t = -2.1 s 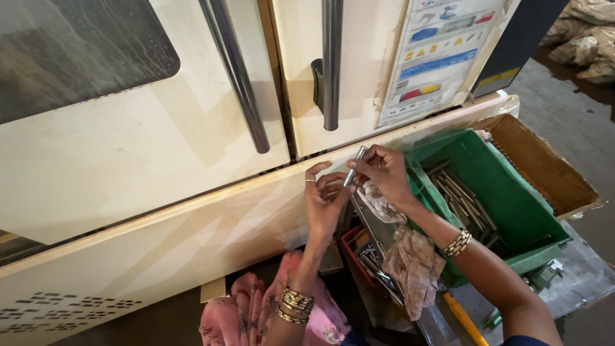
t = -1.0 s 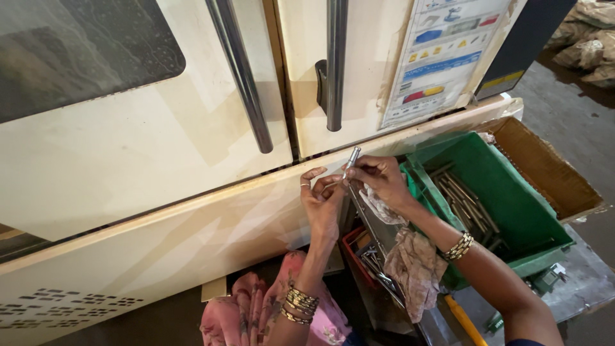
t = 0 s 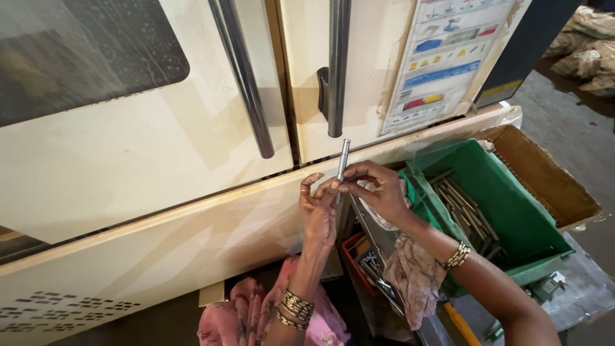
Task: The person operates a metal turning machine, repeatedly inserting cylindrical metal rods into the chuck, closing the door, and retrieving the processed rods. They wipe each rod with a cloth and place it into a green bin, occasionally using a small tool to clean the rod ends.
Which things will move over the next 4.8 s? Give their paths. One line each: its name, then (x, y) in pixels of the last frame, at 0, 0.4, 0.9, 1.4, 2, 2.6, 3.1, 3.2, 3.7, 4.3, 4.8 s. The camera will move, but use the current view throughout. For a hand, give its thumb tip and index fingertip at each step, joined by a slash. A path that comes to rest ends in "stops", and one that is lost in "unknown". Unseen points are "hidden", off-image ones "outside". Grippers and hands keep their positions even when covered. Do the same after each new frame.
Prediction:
shiny machined metal rod: (342, 170) (344, 169) (342, 170) (343, 170) (356, 172) (331, 175) (335, 176) (335, 176) (338, 178) stops
left hand: (333, 185)/(318, 175) (335, 185)/(320, 175) (332, 185)/(319, 177) (334, 185)/(322, 174) (348, 190)/(333, 178) (322, 183)/(323, 173) (325, 181)/(327, 172) (326, 182)/(328, 172) (328, 182)/(330, 172) stops
right hand: (346, 187)/(347, 174) (345, 189)/(348, 182) (345, 188)/(348, 179) (350, 181)/(348, 172) (355, 183)/(362, 177) (349, 182)/(349, 176) (346, 192)/(343, 182) (346, 193)/(344, 182) (348, 196)/(346, 183) (346, 196)/(346, 188) (343, 196)/(346, 190)

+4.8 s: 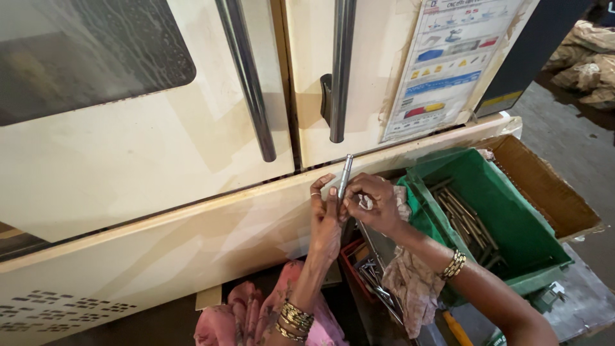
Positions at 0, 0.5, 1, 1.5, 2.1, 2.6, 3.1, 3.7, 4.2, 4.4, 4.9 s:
shiny machined metal rod: (343, 183) (352, 174) (359, 202) (315, 239) (339, 249) (311, 266) (285, 268) (267, 276) (268, 265) (264, 277) (269, 276)
yellow-handled deburring tool: (458, 330) (458, 330) (458, 330) (458, 330) (453, 331) (413, 329) (313, 323) (292, 323) (294, 301) (299, 306) (295, 318)
left hand: (333, 189)/(330, 177) (342, 191)/(334, 175) (357, 226)/(356, 201) (317, 234)/(324, 244) (334, 263)/(341, 229) (299, 265)/(334, 248) (277, 281)/(293, 247) (271, 275)/(265, 249) (270, 276)/(273, 240) (274, 282)/(272, 253) (276, 276)/(269, 255)
right hand: (345, 200)/(349, 194) (351, 183)/(345, 179) (355, 215)/(356, 203) (572, 324)/(587, 326) (447, 336)/(448, 318) (421, 328)/(412, 303) (298, 292)/(298, 276) (285, 286)/(284, 274) (286, 281)/(290, 268) (289, 281)/(290, 269) (286, 282)/(288, 275)

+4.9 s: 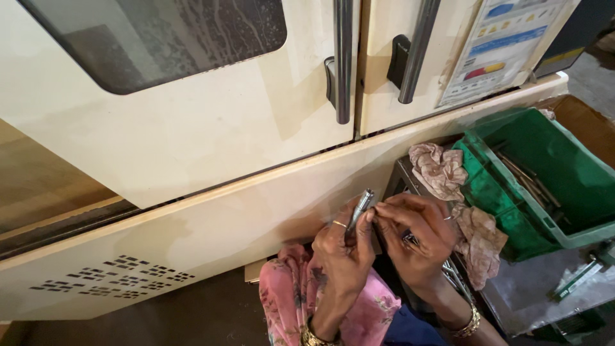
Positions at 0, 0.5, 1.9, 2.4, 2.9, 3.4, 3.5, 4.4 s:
shiny machined metal rod: (359, 211) (359, 206) (365, 208) (361, 207) (359, 205) (371, 213) (375, 213) (363, 206)
yellow-handled deburring tool: (402, 231) (410, 213) (412, 227) (404, 230) (402, 229) (411, 215) (415, 214) hidden
left hand: (366, 210)/(357, 194) (335, 210)/(359, 187) (371, 213)/(343, 178) (364, 210)/(342, 185) (363, 210)/(342, 193) (377, 217)/(339, 182) (380, 217)/(342, 179) (360, 205)/(344, 178)
right hand: (377, 214)/(384, 204) (405, 194)/(402, 180) (391, 221)/(391, 205) (380, 217)/(379, 204) (380, 214)/(381, 200) (379, 213)/(373, 194) (381, 208)/(376, 202) (418, 191)/(413, 165)

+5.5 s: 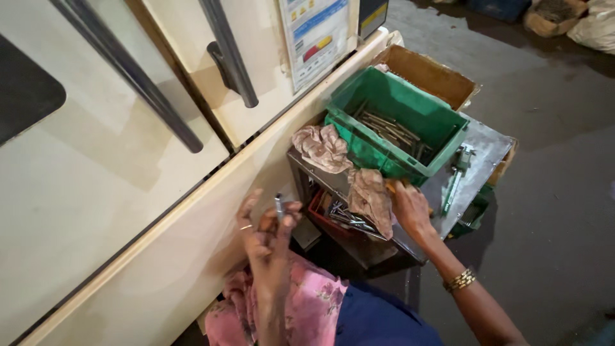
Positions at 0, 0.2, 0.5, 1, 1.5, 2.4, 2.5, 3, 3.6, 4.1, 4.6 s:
shiny machined metal rod: (280, 209) (307, 207) (324, 208) (310, 222) (294, 216) (287, 212) (287, 211) (286, 213) (291, 217) (343, 174) (334, 140)
yellow-handled deburring tool: (392, 189) (427, 215) (417, 205) stops
left hand: (288, 216)/(259, 193) (317, 215)/(287, 188) (334, 211)/(300, 183) (314, 221)/(278, 203) (297, 220)/(254, 206) (288, 220)/(243, 212) (287, 220)/(243, 212) (285, 219)/(239, 212) (282, 221)/(237, 213) (267, 214)/(226, 206) (167, 127)/(103, 127)
right hand: (394, 194)/(391, 182) (397, 201)/(396, 190) (343, 219)/(337, 202) (316, 216)/(301, 200) (302, 224)/(290, 209) (303, 224)/(292, 222) (303, 223)/(292, 224) (300, 221)/(284, 225) (305, 219)/(285, 218) (347, 190)/(330, 198) (347, 148)/(343, 141)

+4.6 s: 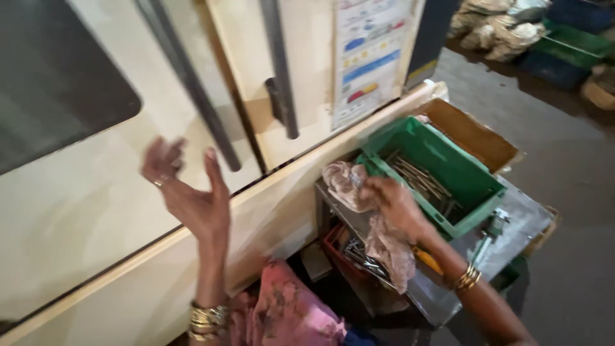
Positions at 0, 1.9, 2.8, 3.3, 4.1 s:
cream sliding machine door with window: (115, 154) (115, 154) (99, 158) (67, 170) (49, 167)
right hand: (371, 193)/(368, 185) (421, 143)/(423, 133) (384, 160)/(382, 154) (391, 164)/(407, 162) (403, 158)/(405, 161)

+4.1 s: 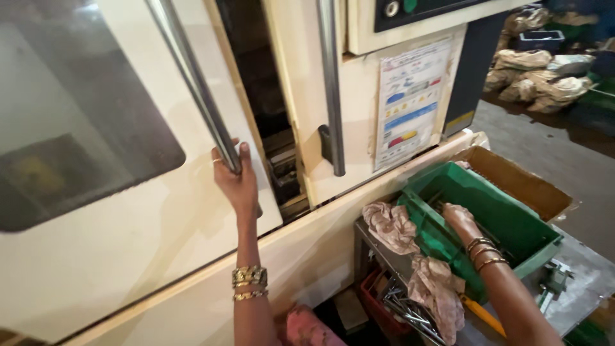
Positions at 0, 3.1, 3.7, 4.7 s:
cream sliding machine door with window: (144, 187) outside outside outside
cylindrical steel rod: hidden (140, 108) (140, 108) (153, 102)
left hand: (243, 143)/(236, 144) outside outside outside

